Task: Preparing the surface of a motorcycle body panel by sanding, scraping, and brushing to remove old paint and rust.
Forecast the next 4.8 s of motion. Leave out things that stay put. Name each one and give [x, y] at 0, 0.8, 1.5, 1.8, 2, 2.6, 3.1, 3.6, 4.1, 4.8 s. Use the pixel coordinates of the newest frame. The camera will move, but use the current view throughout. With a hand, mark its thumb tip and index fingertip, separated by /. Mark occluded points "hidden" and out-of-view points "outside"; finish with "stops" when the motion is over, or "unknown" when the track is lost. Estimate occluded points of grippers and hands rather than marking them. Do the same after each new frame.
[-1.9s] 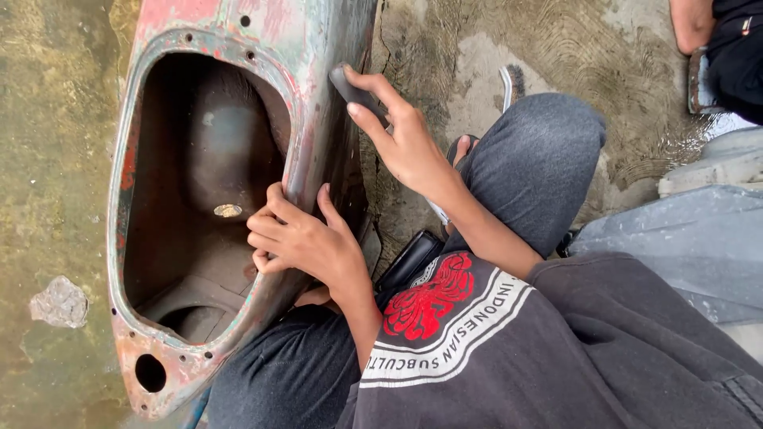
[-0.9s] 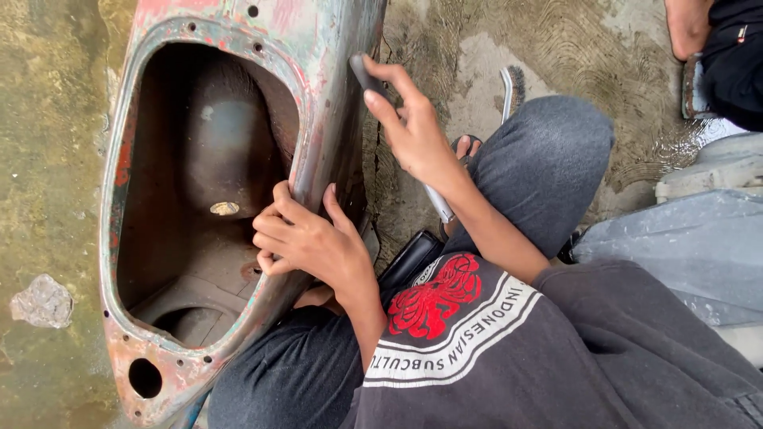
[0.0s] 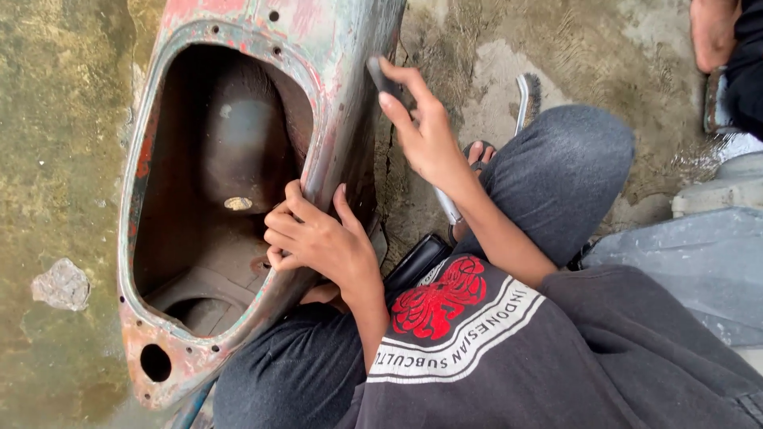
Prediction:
metal scraper with pale handle: [408, 123] [404, 133] [396, 129] [395, 128] [396, 120] [394, 156] [393, 175] [388, 160] [381, 177] [414, 207]
left hand: [339, 183]/[292, 182] [340, 180]/[296, 180] [341, 169]/[295, 172] [341, 168]/[295, 175] [342, 167]/[297, 174] [342, 160]/[293, 169] [343, 156]/[296, 170] [337, 172]/[298, 170] [341, 156]/[301, 169] [415, 240]/[381, 215]
right hand: [385, 95]/[376, 68] [379, 116]/[370, 82] [372, 118]/[362, 85] [372, 120]/[365, 88] [373, 111]/[364, 79] [387, 122]/[379, 90] [390, 138]/[404, 100] [380, 136]/[391, 99] [376, 157]/[382, 122] [424, 175]/[430, 132]

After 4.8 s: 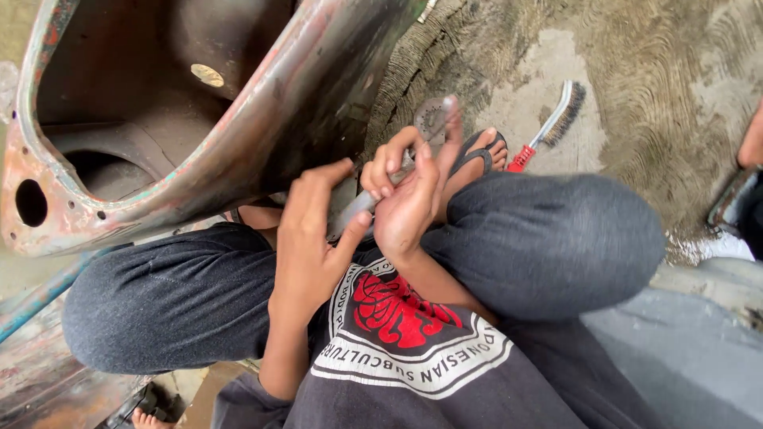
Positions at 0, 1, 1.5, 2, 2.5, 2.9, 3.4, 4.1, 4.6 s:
metal scraper with pale handle: [387, 179] outside [11, 415] [16, 366] outside outside outside [2, 311] [20, 303]
wire brush with red handle: [550, 127] [565, 119] [566, 114] [587, 43] outside [415, 10] outside outside outside
left hand: [368, 215]/[345, 166] outside unknown
right hand: [418, 149]/[450, 103] [527, 134]/[560, 134] [548, 126]/[563, 129] [577, 52]/[590, 18] outside [421, 28]/[426, 5] outside outside outside

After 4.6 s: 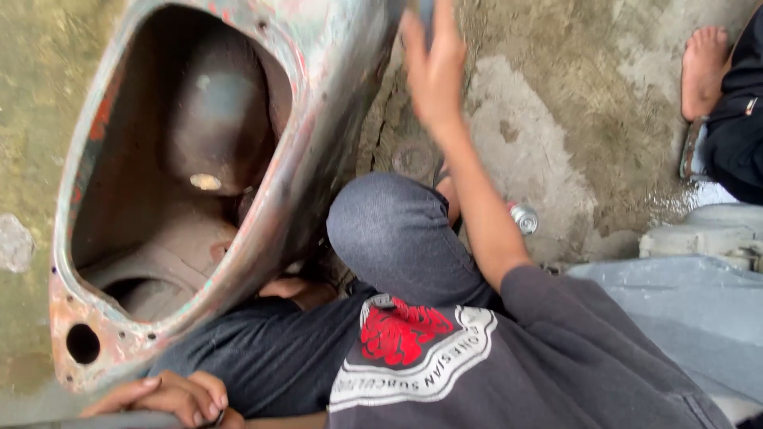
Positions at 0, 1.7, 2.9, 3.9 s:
metal scraper with pale handle: [113, 422] hidden outside outside
wire brush with red handle: [424, 17] [420, 25] [409, 37] [405, 52]
right hand: [408, 21]/outside [399, 45]/[407, 27] [414, 23]/[397, 3] [378, 53]/[388, 26]

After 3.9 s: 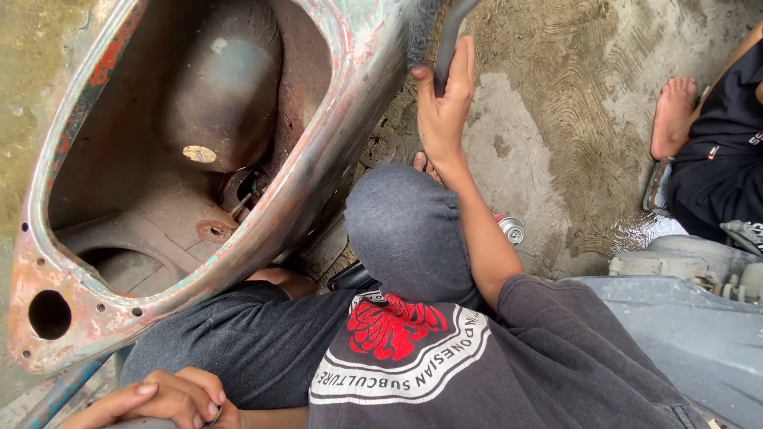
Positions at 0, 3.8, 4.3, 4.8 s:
wire brush with red handle: [442, 57] [427, 103] [424, 108] [429, 101]
right hand: [416, 53]/[431, 30] [449, 81]/[443, 41] [422, 75]/[424, 58] [419, 71]/[430, 51]

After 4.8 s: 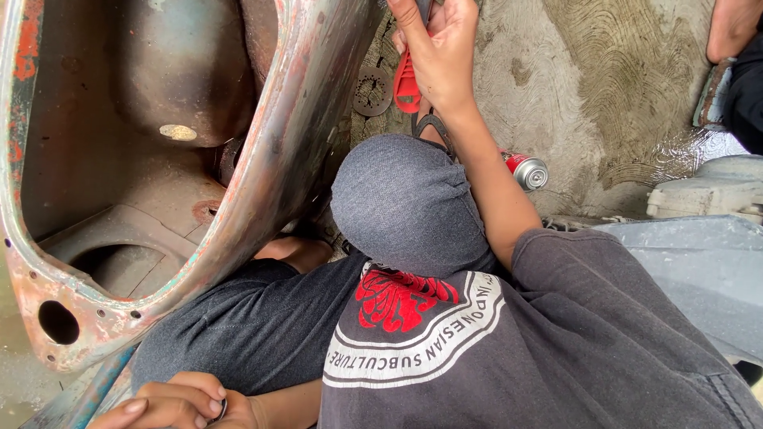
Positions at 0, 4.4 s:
wire brush with red handle: [412, 42] outside
right hand: [394, 4]/outside outside

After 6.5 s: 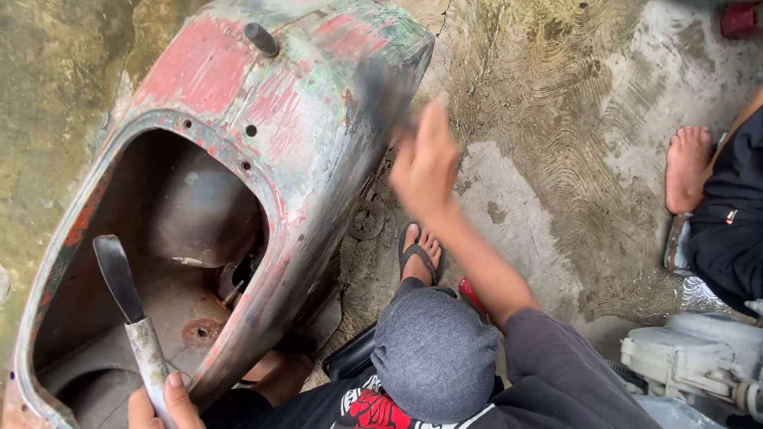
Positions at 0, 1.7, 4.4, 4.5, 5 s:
metal scraper with pale handle: [137, 323] [143, 317] [135, 322] [139, 313] [139, 306]
wire brush with red handle: [399, 119] [379, 157] [434, 78] [392, 113] [424, 74]
right hand: [410, 127]/[412, 114] [390, 153]/[393, 136] [429, 82]/[441, 57] [397, 130]/[409, 95] [428, 103]/[445, 62]

